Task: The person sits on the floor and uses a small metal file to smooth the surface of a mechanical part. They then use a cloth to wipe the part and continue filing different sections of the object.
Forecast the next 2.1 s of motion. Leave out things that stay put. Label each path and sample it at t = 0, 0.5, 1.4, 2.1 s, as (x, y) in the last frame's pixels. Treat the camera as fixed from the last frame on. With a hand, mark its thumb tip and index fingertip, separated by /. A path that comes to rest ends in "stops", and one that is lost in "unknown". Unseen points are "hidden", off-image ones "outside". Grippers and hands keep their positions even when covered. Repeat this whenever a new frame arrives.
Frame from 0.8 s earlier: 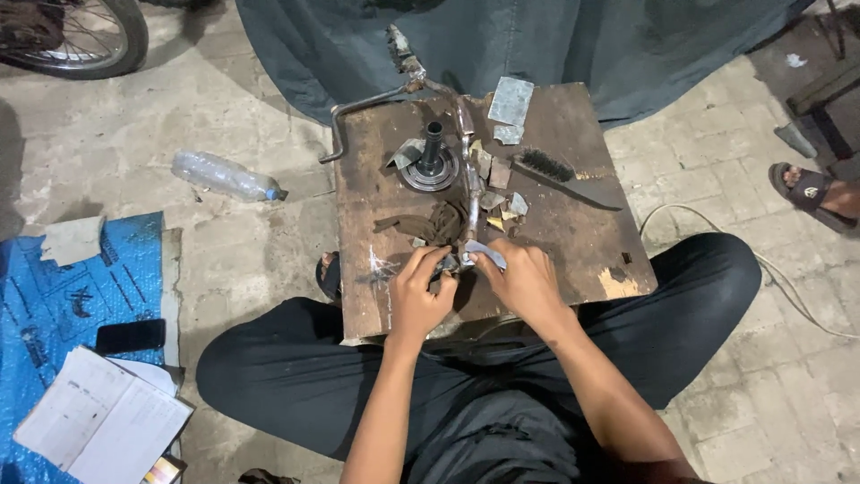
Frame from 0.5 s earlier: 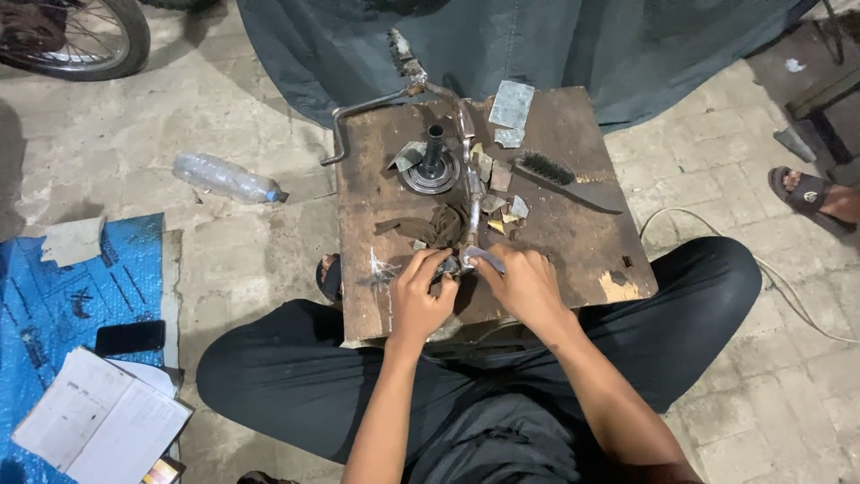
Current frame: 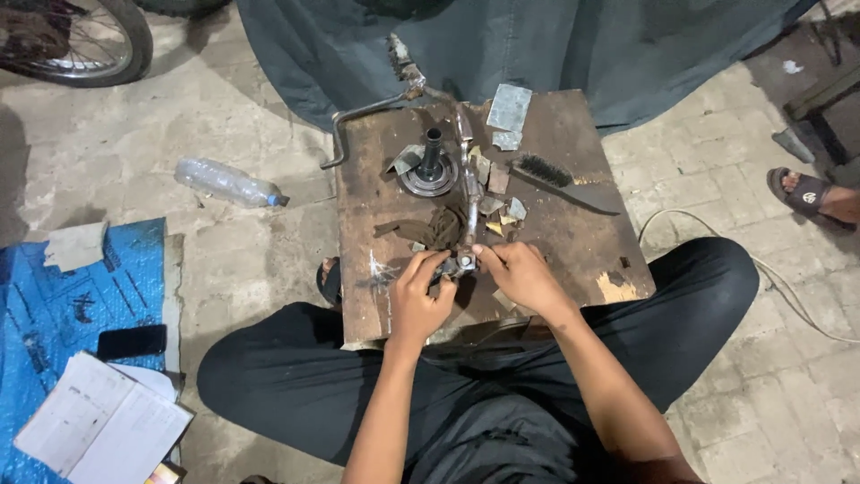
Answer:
right hand: (482, 249)/(486, 275) (484, 259)/(494, 286) (471, 247)/(504, 273) (478, 289)/(472, 292)

